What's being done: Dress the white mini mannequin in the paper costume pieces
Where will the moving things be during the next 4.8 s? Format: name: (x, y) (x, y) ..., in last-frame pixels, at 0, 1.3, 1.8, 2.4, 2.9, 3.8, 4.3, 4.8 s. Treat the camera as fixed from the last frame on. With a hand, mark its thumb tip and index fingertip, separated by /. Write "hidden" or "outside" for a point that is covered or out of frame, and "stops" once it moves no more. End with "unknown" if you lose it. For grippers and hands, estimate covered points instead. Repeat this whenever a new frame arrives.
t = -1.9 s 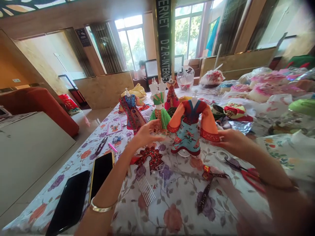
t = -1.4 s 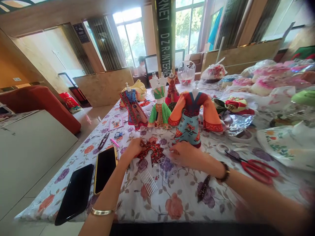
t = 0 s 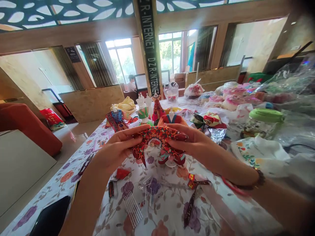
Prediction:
red patterned costume collar: (157, 138) (168, 92) (175, 111) (173, 116) stops
left hand: (143, 139)/(147, 127) (157, 98)/(161, 90) (166, 116)/(167, 108) (168, 115)/(162, 109) (163, 114)/(159, 110) (172, 119)/(168, 114) (168, 118)/(172, 116) (166, 120)/(170, 118)
right hand: (168, 142)/(162, 128) (175, 86)/(173, 85) (180, 107)/(178, 104) (181, 115)/(182, 111) (180, 113)/(180, 109) (176, 123)/(177, 116) (180, 124)/(177, 116) (182, 120)/(178, 117)

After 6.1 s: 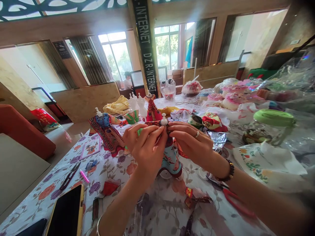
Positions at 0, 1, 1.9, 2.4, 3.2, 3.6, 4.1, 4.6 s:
red patterned costume collar: (165, 131) (162, 129) (162, 130) (166, 117) (168, 121) (165, 119) (158, 109) (163, 132)
mini mannequin in blue dress with orange sleeves: (170, 155) (171, 155) (168, 154) (166, 148) stops
left hand: (164, 131)/(166, 129) (165, 138)/(169, 140) (163, 127)/(158, 121) (158, 116)/(154, 110) (157, 124)/(154, 121) (161, 121)/(158, 115) (151, 103)/(148, 96) (160, 117)/(156, 111)
right hand: (176, 138)/(167, 136) (178, 139)/(177, 134) (177, 135)/(177, 129) (179, 110)/(188, 101) (181, 119)/(190, 112) (178, 117)/(185, 109) (168, 94)/(173, 86) (172, 120)/(175, 105)

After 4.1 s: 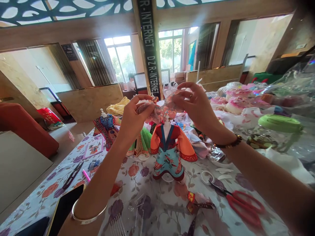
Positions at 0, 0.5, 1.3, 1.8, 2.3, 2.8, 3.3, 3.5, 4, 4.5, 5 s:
red patterned costume collar: (162, 111) (168, 135) (174, 144) (172, 135) (176, 138) (166, 109) (165, 117) (165, 118) (168, 120) (168, 126) (173, 131)
left hand: (156, 105)/(154, 99) (165, 120)/(161, 115) (170, 146)/(175, 140) (174, 148)/(177, 141) (163, 136)/(167, 128) (159, 102)/(158, 92) (158, 109)/(161, 104) (159, 110)/(164, 105) (161, 121)/(168, 112) (160, 128)/(159, 122) (164, 135)/(166, 129)
right hand: (173, 98)/(178, 90) (177, 124)/(180, 109) (186, 150)/(183, 142) (188, 159)/(187, 160) (186, 135)/(191, 121) (173, 98)/(173, 84) (170, 111)/(170, 101) (171, 112)/(170, 102) (179, 123)/(175, 113) (175, 127)/(176, 121) (182, 131)/(175, 125)

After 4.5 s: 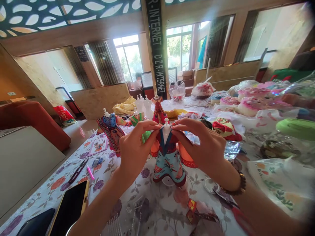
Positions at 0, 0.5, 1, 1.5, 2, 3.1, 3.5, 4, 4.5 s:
red patterned costume collar: (167, 130) (172, 136) (171, 137) (169, 136) (169, 136) (164, 136) (163, 136) (167, 137) (166, 139)
mini mannequin in blue dress with orange sleeves: (168, 156) (168, 156) (173, 158) (175, 162) (176, 166) (170, 164) (168, 165) (170, 161) (170, 162)
left hand: (159, 131)/(158, 125) (163, 139)/(164, 133) (166, 146)/(169, 142) (172, 155)/(176, 150) (175, 156)/(178, 152) (170, 159)/(173, 156) (167, 160)/(171, 154) (167, 159)/(171, 154) (171, 159)/(174, 155)
right hand: (175, 131)/(175, 125) (182, 135)/(174, 129) (184, 139)/(178, 127) (182, 140)/(177, 130) (181, 145)/(175, 136) (180, 151)/(172, 145) (180, 152)/(167, 143) (182, 134)/(185, 120) (163, 133)/(168, 111)

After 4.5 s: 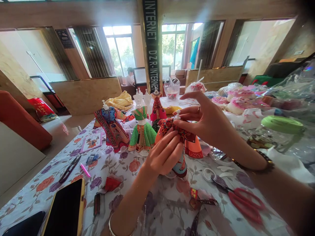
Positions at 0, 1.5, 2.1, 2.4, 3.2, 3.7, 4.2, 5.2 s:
mini mannequin in blue dress with orange sleeves: (180, 152) (175, 151) stops
left hand: (180, 150)/(185, 145) (178, 128)/(176, 114) (177, 126)/(178, 115) (177, 124)/(177, 115) (177, 124)/(176, 115) (176, 124)/(177, 116) (175, 125)/(176, 116) (164, 142)/(157, 126)
right hand: (175, 123)/(179, 102) (177, 123)/(178, 104) (181, 122)/(180, 118) (186, 122)/(177, 123) (185, 120)/(178, 124) (177, 121)/(179, 116) (176, 122)/(181, 115) (192, 140)/(192, 129)

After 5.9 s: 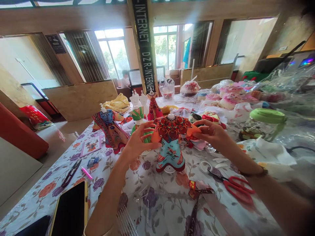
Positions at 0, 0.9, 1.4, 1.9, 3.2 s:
mini mannequin in blue dress with orange sleeves: (171, 146) (172, 144) (172, 144) (172, 146) (175, 152)
left hand: (160, 143)/(155, 124) (157, 119)/(157, 115) (160, 121)/(159, 118) (170, 130)/(163, 126) (171, 139)/(176, 138)
right hand: (192, 135)/(193, 126) (194, 128)/(195, 123) (195, 128)/(195, 124) (194, 129)/(194, 126) (175, 139)/(175, 140)

